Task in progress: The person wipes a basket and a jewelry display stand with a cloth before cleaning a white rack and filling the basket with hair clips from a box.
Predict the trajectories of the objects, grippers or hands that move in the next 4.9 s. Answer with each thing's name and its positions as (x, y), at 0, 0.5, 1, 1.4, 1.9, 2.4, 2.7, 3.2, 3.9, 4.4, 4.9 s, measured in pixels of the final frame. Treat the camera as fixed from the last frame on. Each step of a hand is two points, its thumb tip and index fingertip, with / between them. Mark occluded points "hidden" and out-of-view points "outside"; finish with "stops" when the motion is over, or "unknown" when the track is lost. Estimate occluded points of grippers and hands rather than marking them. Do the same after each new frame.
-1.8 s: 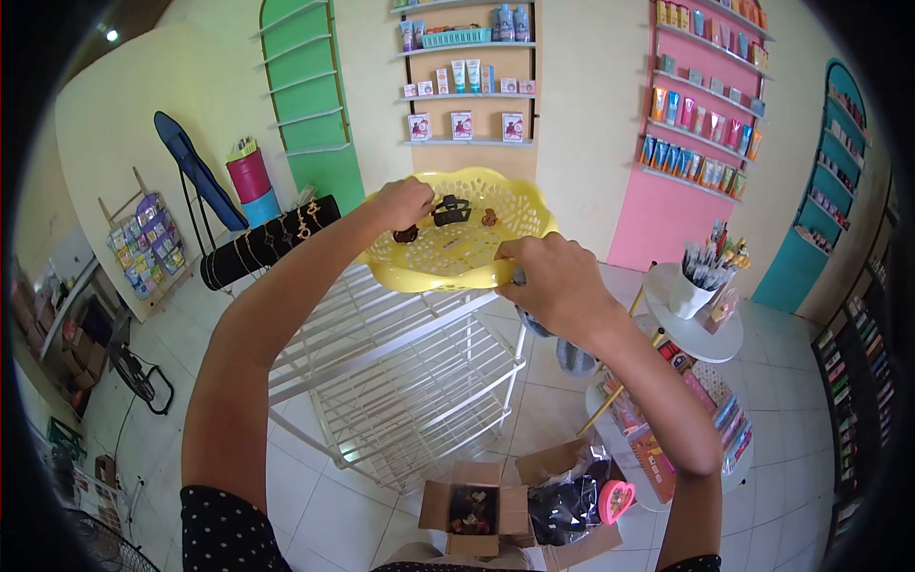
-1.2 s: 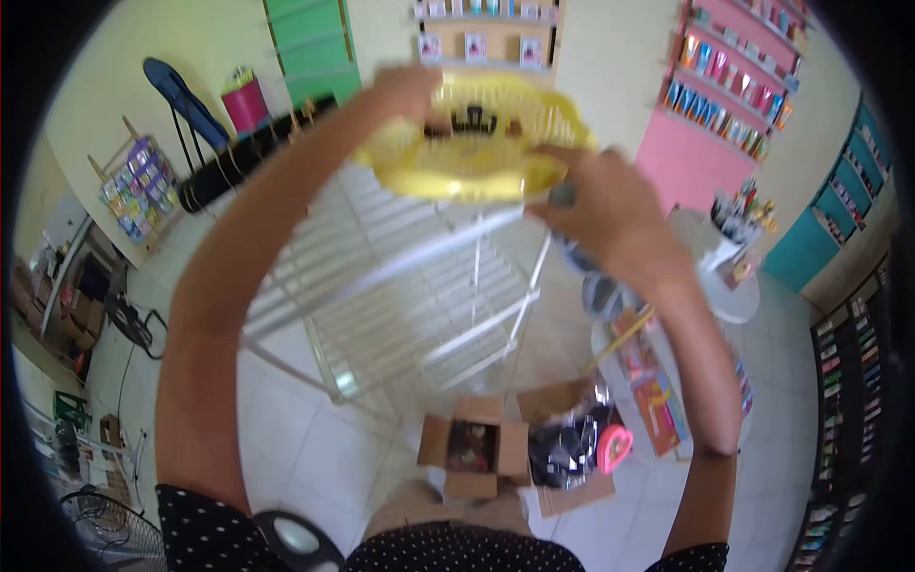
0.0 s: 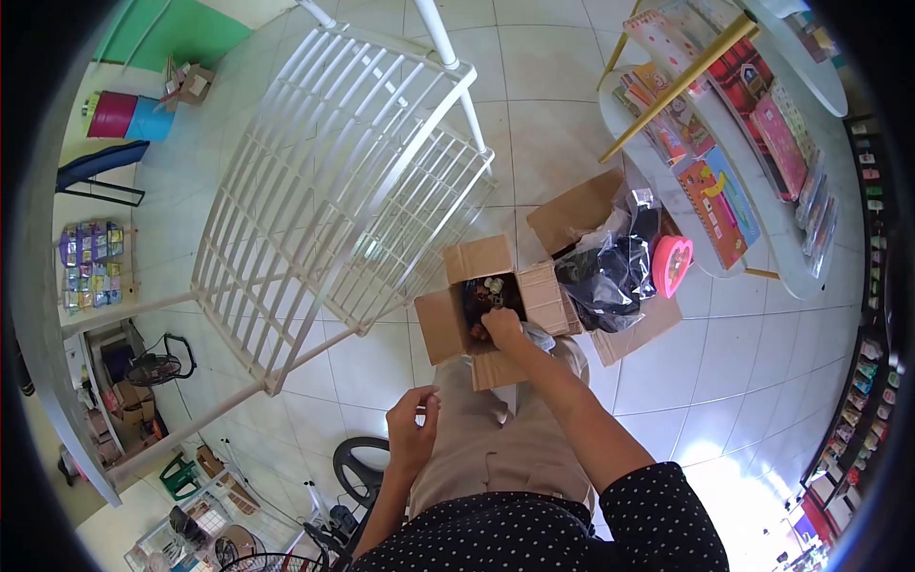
gray cloth: (538, 337) (533, 368) (548, 434) (507, 494) (470, 544) (459, 551) (458, 563) (482, 549) (383, 541) (552, 530) (516, 488)
large rust-brown claw clip: hidden (477, 347) (451, 392) (442, 451) (390, 494) (380, 515) (353, 524) (351, 501) (329, 493) (411, 515) (431, 498)
cream hair clip: (493, 285) (498, 333) (496, 351) (430, 382) (399, 385) (351, 433) (359, 448) (339, 425) (365, 413) (388, 438) (401, 426)
left hand: (433, 397)/(435, 391) (462, 369)/(449, 339) (464, 421)/(461, 364) (448, 482)/(454, 444) (421, 501)/(409, 465) (372, 549)/(358, 471) (400, 529)/(322, 473) (377, 512)/(339, 443) (352, 468)/(357, 415) (391, 501)/(402, 456) (404, 477)/(433, 447)
right hand: (492, 332)/(490, 323) (493, 357)/(488, 336) (499, 384)/(480, 354) (452, 413)/(442, 371) (456, 498)/(413, 416) (430, 507)/(393, 450) (419, 518)/(350, 460) (432, 527)/(411, 417) (377, 527)/(358, 526) (574, 516)/(554, 408) (524, 491)/(466, 485)

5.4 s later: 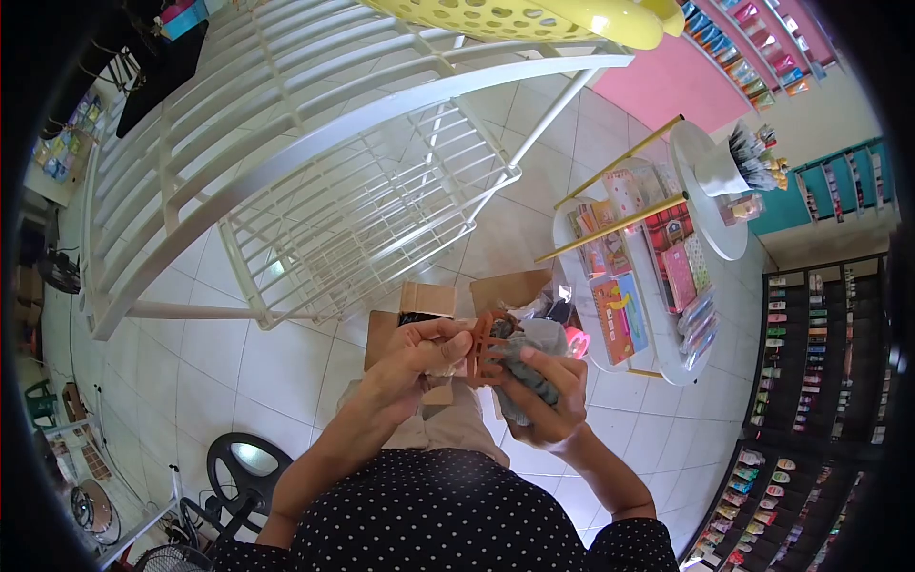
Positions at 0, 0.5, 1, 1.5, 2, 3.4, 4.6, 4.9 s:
gray cloth: (532, 368) (607, 396) (605, 390) outside hidden (560, 385) (513, 394) (510, 395)
large rust-brown claw clip: (483, 350) (524, 373) (518, 388) outside outside stops
cream hair clip: (445, 363) (452, 369) (427, 385) (395, 391) (378, 357) (490, 342) hidden hidden
left hand: (469, 340)/(479, 342) (509, 389)/(509, 352) (499, 419)/(491, 330) (443, 422)/(453, 332) (397, 398)/(387, 246) (516, 375)/(506, 236) unknown
right hand: (504, 393)/(498, 377) (649, 403)/(605, 383) (589, 380)/(591, 342) outside unknown

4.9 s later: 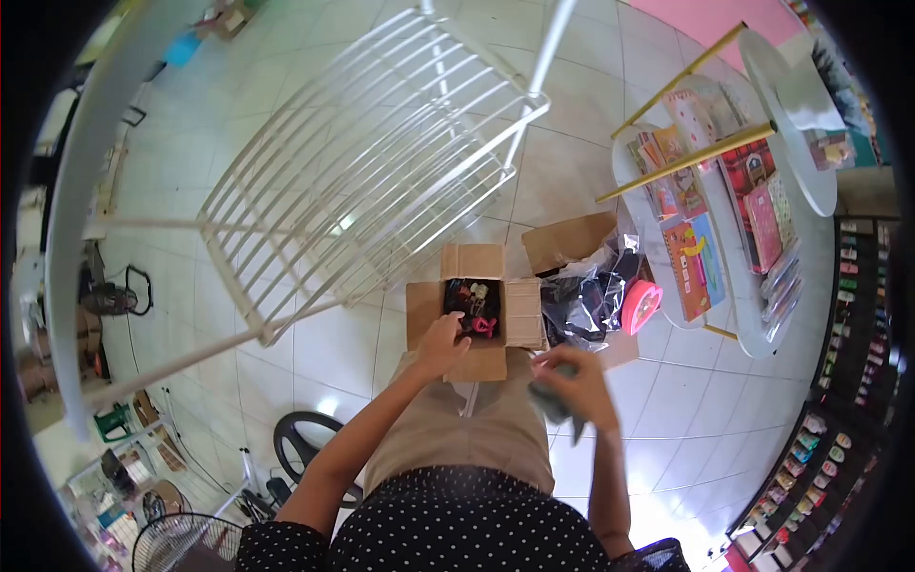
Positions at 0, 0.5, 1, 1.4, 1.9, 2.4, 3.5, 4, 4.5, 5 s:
gray cloth: (555, 398) (568, 421) (569, 412) (483, 354) (441, 372) (452, 407) hidden hidden (544, 374) (502, 349)
taupe rectangular claw clip: hidden hidden (468, 313) (460, 322) (443, 341) (404, 383) hidden hidden hidden hidden
left hand: (469, 338)/(462, 313) (480, 301)/(484, 290) (472, 307)/(477, 295) (479, 358)/(480, 310) (423, 334)/(437, 297) (380, 365)/(414, 335) unknown
right hand: (542, 374)/(542, 366) (563, 398)/(563, 395) (585, 365)/(569, 373) (459, 382)/(469, 355) (435, 398)/(432, 386) (430, 436)/(430, 420) unknown

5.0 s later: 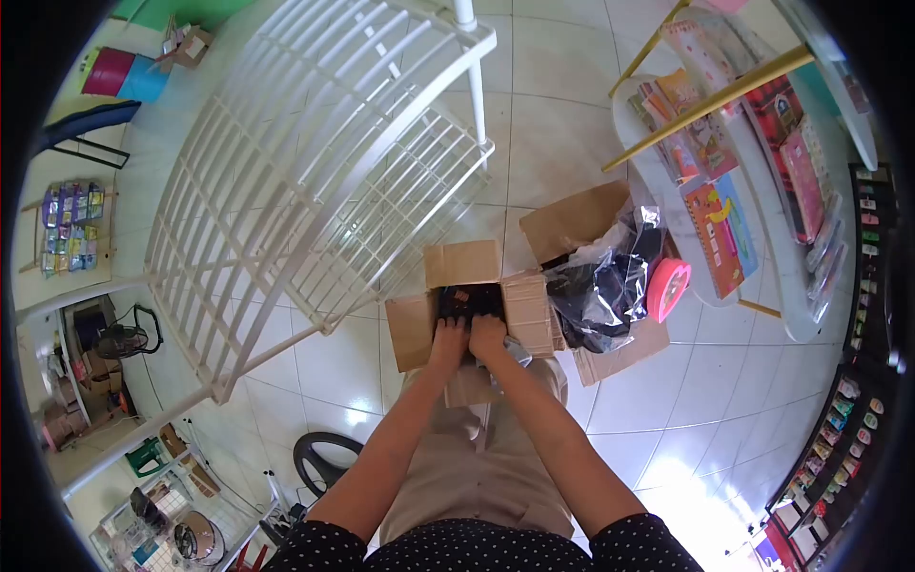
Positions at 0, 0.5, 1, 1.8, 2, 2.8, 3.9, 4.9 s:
gray cloth: (512, 357) (511, 378) (520, 349) (521, 344) (502, 358) (488, 541) hidden outside
hot pink flower hair clip: (485, 335) (485, 335) (478, 334) (468, 331) (466, 331) (337, 453) hidden hidden
left hand: (459, 343)/(460, 331) (462, 334)/(458, 332) (459, 316)/(451, 325) (428, 342)/(433, 331) (431, 339)/(437, 341) (371, 484)/(291, 397) outside/(232, 535) unknown
right hand: (473, 332)/(476, 326) (492, 346)/(496, 335) (474, 329)/(475, 330) (474, 327)/(477, 323) (467, 341)/(482, 326) (470, 447)/(464, 319) unknown

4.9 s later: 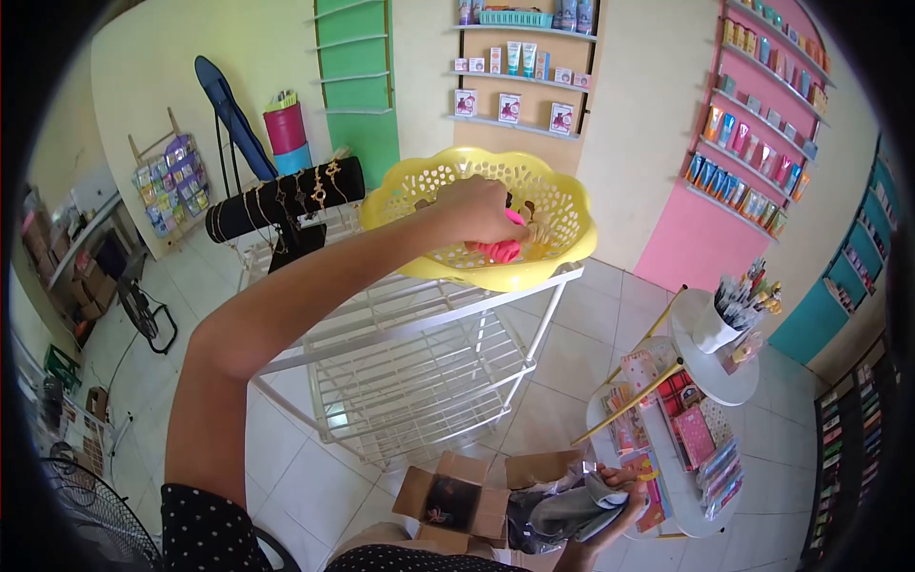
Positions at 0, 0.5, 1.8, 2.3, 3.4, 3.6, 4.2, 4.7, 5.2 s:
gray cloth: (579, 508) (575, 505) (535, 562) (526, 503) (536, 269) (571, 235) (582, 267) (646, 290) (530, 545)
hot pink flower hair clip: (500, 242) (488, 224) stops
orange flower hair clip: hidden hidden hidden (497, 487) (496, 153) (498, 188) (483, 234) hidden hidden
dark red flower hair clip: hidden hidden hidden (490, 494) (409, 153) (421, 177) (450, 226) hidden hidden
left hand: (523, 242)/(484, 229) (463, 239)/(470, 219) (440, 501)/(449, 489) (498, 483)/(500, 480) (490, 155)/(510, 158) (461, 209)/(449, 188) (452, 257)/(460, 222) (464, 276)/(476, 252) (396, 481)/(381, 447)
right hand: (646, 484)/(618, 488) (638, 481)/(611, 484) (552, 545)/(543, 554) (539, 503)/(537, 490) (490, 191)/(506, 130) (504, 205)/(513, 180) (497, 247)/(482, 223) (605, 237)/(602, 200) (496, 528)/(495, 522)

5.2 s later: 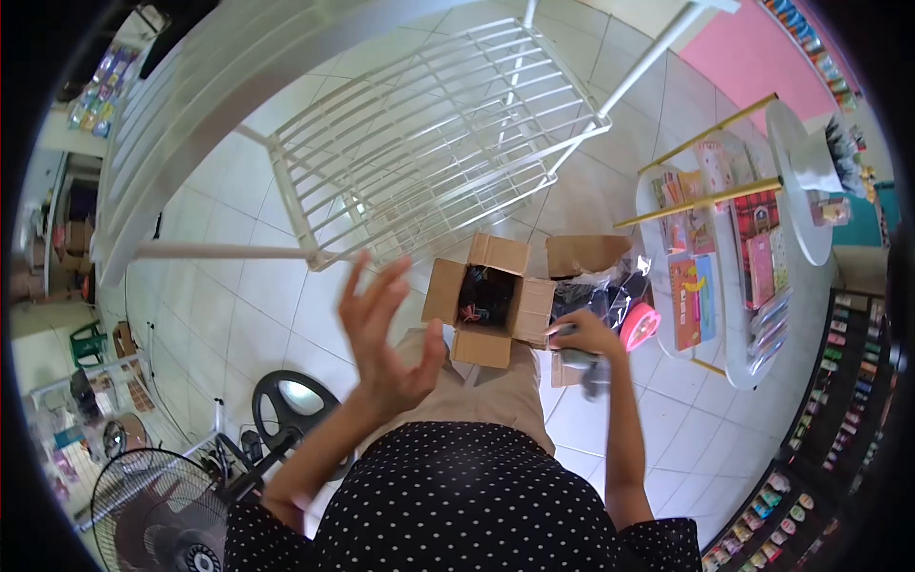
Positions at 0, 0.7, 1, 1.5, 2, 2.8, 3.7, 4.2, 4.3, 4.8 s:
gray cloth: (589, 369) (494, 338) (496, 338) (510, 328) (589, 317) (563, 315) (752, 85) hidden hidden (589, 362)
light pink flower hair clip: hidden hidden hidden (484, 308) (530, 271) (549, 256) (627, 8) hidden hidden hidden
left hand: (431, 325)/(399, 282) (415, 359)/(411, 330) (417, 360)/(413, 333) (454, 332)/(447, 304) (554, 292)/(540, 251) (529, 278)/(516, 247) unknown
right hand: (550, 344)/(548, 333) (459, 317)/(474, 299) (465, 316)/(479, 294) (494, 313)/(509, 302) (592, 309)/(613, 262) (524, 336)/(512, 333) unknown

